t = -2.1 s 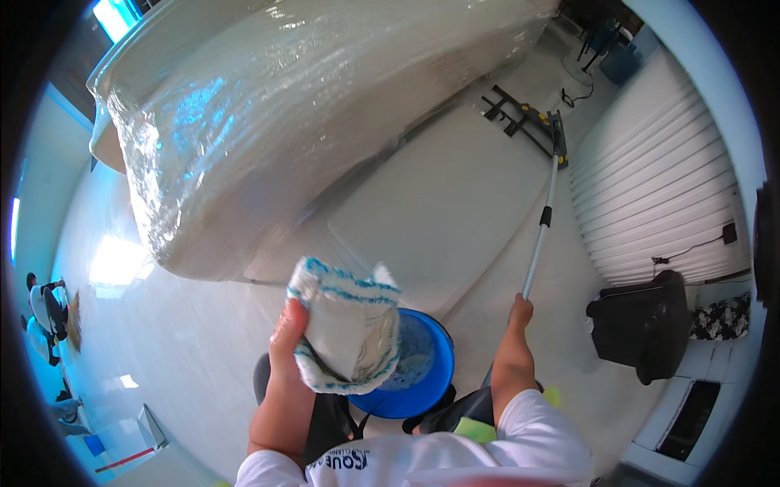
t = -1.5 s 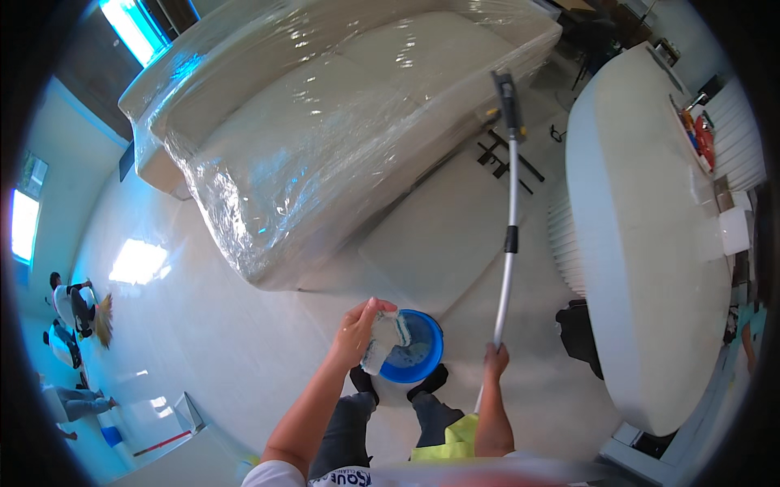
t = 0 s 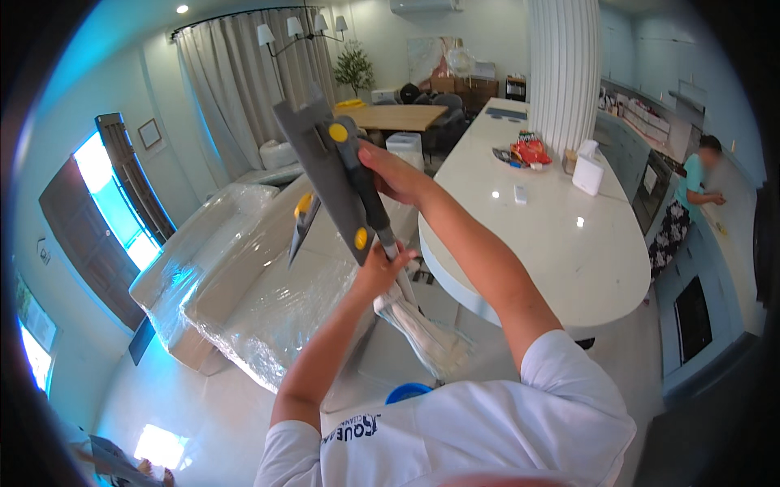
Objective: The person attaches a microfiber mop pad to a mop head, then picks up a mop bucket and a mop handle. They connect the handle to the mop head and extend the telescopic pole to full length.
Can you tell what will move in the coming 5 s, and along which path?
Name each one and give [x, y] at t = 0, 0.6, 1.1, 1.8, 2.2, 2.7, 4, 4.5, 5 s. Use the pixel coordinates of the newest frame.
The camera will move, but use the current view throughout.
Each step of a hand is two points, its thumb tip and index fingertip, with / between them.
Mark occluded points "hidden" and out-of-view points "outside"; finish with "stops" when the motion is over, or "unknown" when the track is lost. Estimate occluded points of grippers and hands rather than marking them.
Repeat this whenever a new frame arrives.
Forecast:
flat mop with gray-yellow head and telescopic pole: [370, 205] [352, 211] [372, 208] [383, 200] [383, 191] [402, 177] [351, 194] [366, 167] [360, 168]
white microfiber mop pad with blue stripes: [424, 331] [356, 328] [348, 264] [322, 255] [322, 228] [259, 219] [230, 141] [265, 132] [278, 80]
left hand: [414, 256]/[399, 252] [394, 263]/[383, 246] [279, 177]/[325, 181] [351, 112]/[333, 97] [345, 123]/[320, 103] [259, 106]/[247, 98] outside outside outside
right hand: [358, 150]/[338, 152] [342, 171]/[336, 157] [374, 143]/[357, 123] [378, 86]/[360, 83] [365, 74]/[354, 79] [385, 80]/[336, 95] [359, 126]/[286, 155] [368, 49]/[349, 52] [345, 45]/[343, 58]

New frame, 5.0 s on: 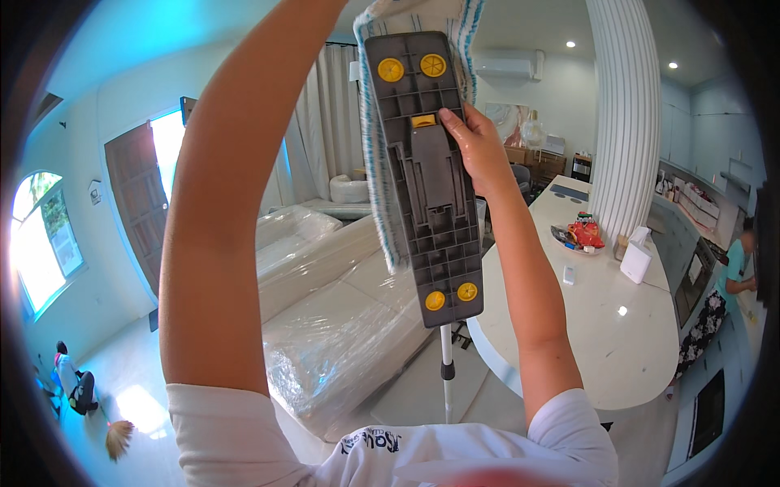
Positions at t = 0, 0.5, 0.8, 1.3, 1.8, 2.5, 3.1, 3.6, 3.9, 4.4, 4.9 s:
flat mop with gray-yellow head and telescopic pole: [436, 219] [450, 214] [431, 221] [429, 220] [446, 219] [451, 213] [455, 216] [481, 212] [446, 214] [445, 243] [449, 241]
white microfiber mop pad with blue stripes: [375, 122] [371, 106] [371, 137] [369, 138] [392, 152] [403, 160] [412, 178] [417, 188] [387, 176] [354, 263] [371, 369]
left hand: outside outside outside [463, 8]/[443, 1] [421, 16]/[394, 10] [406, 135]/[413, 154] [418, 138]/[421, 146] [417, 117]/[406, 88] outside [430, 125]/[405, 90] [389, 330]/[382, 288]
right hand: [444, 107]/[439, 117] [453, 112]/[456, 117] [448, 114]/[441, 116] [447, 114]/[439, 113] [471, 115]/[461, 111] [480, 113]/[468, 115] [465, 220]/[465, 196] [487, 224]/[483, 199] [454, 226]/[451, 204] [458, 214]/[470, 192] [462, 204]/[479, 190]

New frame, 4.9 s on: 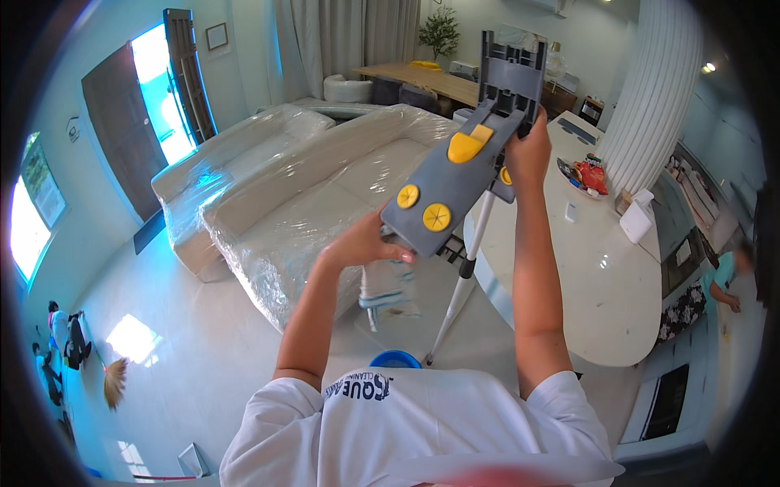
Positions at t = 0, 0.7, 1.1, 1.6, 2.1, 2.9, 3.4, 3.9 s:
flat mop with gray-yellow head and telescopic pole: [487, 152] [522, 141] [536, 135] [525, 113] [531, 137] [536, 158] [550, 99] [543, 145]
white microfiber mop pad with blue stripes: [385, 286] [366, 136] [347, 155] [320, 33] [453, 78] [459, 65] [477, 77] [477, 88]
left hand: [410, 242]/[403, 193] [385, 7]/[396, 28] [354, 18]/[377, 26] outside unknown
right hand: [506, 116]/[525, 106] [481, 113]/[429, 13] [503, 46]/outside [434, 63]/outside outside outside [561, 50]/[576, 13] [557, 121]/[543, 99]

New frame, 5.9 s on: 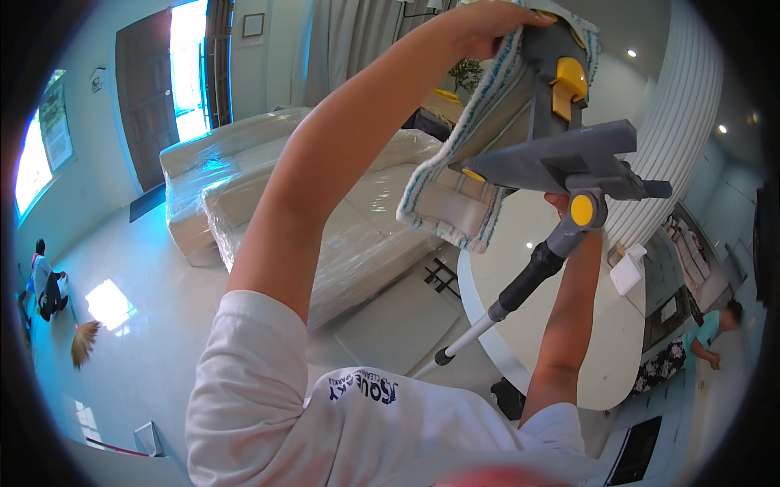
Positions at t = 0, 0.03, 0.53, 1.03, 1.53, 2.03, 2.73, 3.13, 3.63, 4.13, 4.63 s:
flat mop with gray-yellow head and telescopic pole: [573, 225] [573, 225] [566, 229] [561, 230] [555, 234] [545, 231] [567, 218] [572, 219] [563, 214] [561, 222] [571, 249]
white microfiber mop pad with blue stripes: [494, 122] [493, 119] [508, 105] [505, 105] [508, 101] [494, 102] [478, 138] [476, 152] [477, 141] [502, 130] [479, 156]
left hand: [546, 17]/[556, 40] [550, 15]/[559, 38] [580, 10]/[579, 30] [580, 8]/[571, 26] [582, 4]/[571, 25] [563, 5]/[554, 26] [541, 62]/[548, 84] [525, 39]/[558, 87] [525, 72]/[538, 95] [554, 47]/[567, 78] [539, 91]/[555, 118]
right hand: [548, 198]/[557, 173] [547, 197]/[556, 172] [550, 199]/[551, 179] [546, 204]/[553, 180] [542, 207]/[545, 183] [539, 209]/[541, 185] [530, 205]/[537, 181] [541, 201]/[543, 182] [549, 184]/[549, 172] [546, 196]/[553, 174] [573, 213]/[587, 189]

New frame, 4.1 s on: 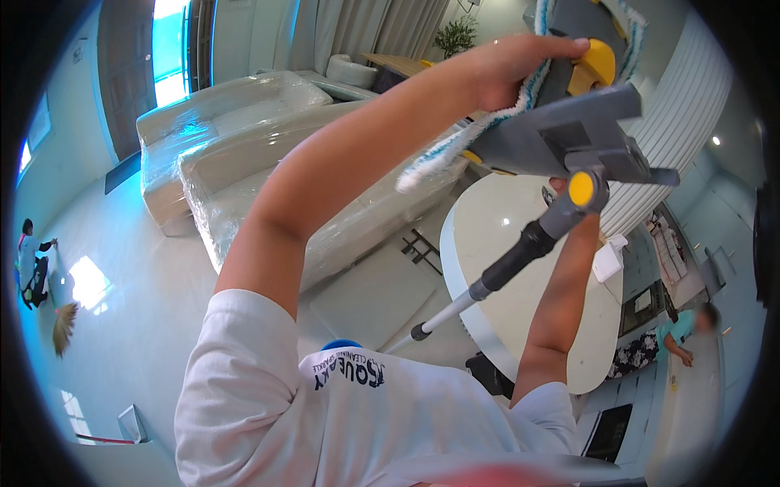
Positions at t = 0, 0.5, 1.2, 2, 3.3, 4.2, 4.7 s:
flat mop with gray-yellow head and telescopic pole: [563, 213] [571, 241] [496, 206] [452, 161] [530, 205] [523, 177] [565, 200]
white microfiber mop pad with blue stripes: [512, 112] [485, 135] [427, 197] [541, 31] [452, 202] [478, 120] [568, 98]
left hand: [588, 42]/[590, 73] [564, 81]/[572, 110] [553, 90]/[557, 90] [480, 47]/[492, 44] [529, 58]/[547, 77] [549, 117]/[541, 81] [598, 149]/[594, 96]
right hand: [546, 182]/[555, 162] [573, 204]/[589, 182] [480, 213]/[475, 187] [463, 227]/[468, 216] [519, 192]/[521, 174] [602, 176]/[611, 138] [610, 164]/[616, 132]

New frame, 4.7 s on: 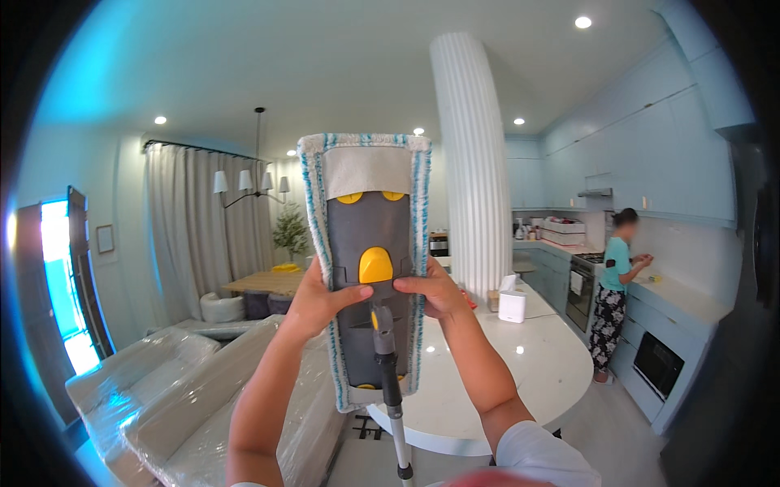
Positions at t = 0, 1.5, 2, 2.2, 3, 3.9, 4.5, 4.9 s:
flat mop with gray-yellow head and telescopic pole: [384, 341] [450, 338] [408, 390] [345, 415] [337, 449] [361, 468] outside outside
white microfiber mop pad with blue stripes: [331, 270] hidden hidden hidden [279, 395] [330, 433] [390, 463] [413, 470]
left hand: [372, 290]/[350, 249] outside outside outside/[363, 480] [223, 431]/[235, 413] outside outside outside
right hand: [397, 285]/[391, 253] [420, 319]/[378, 283] [337, 332]/[271, 297] [336, 381]/[320, 345] outside outside outside outside

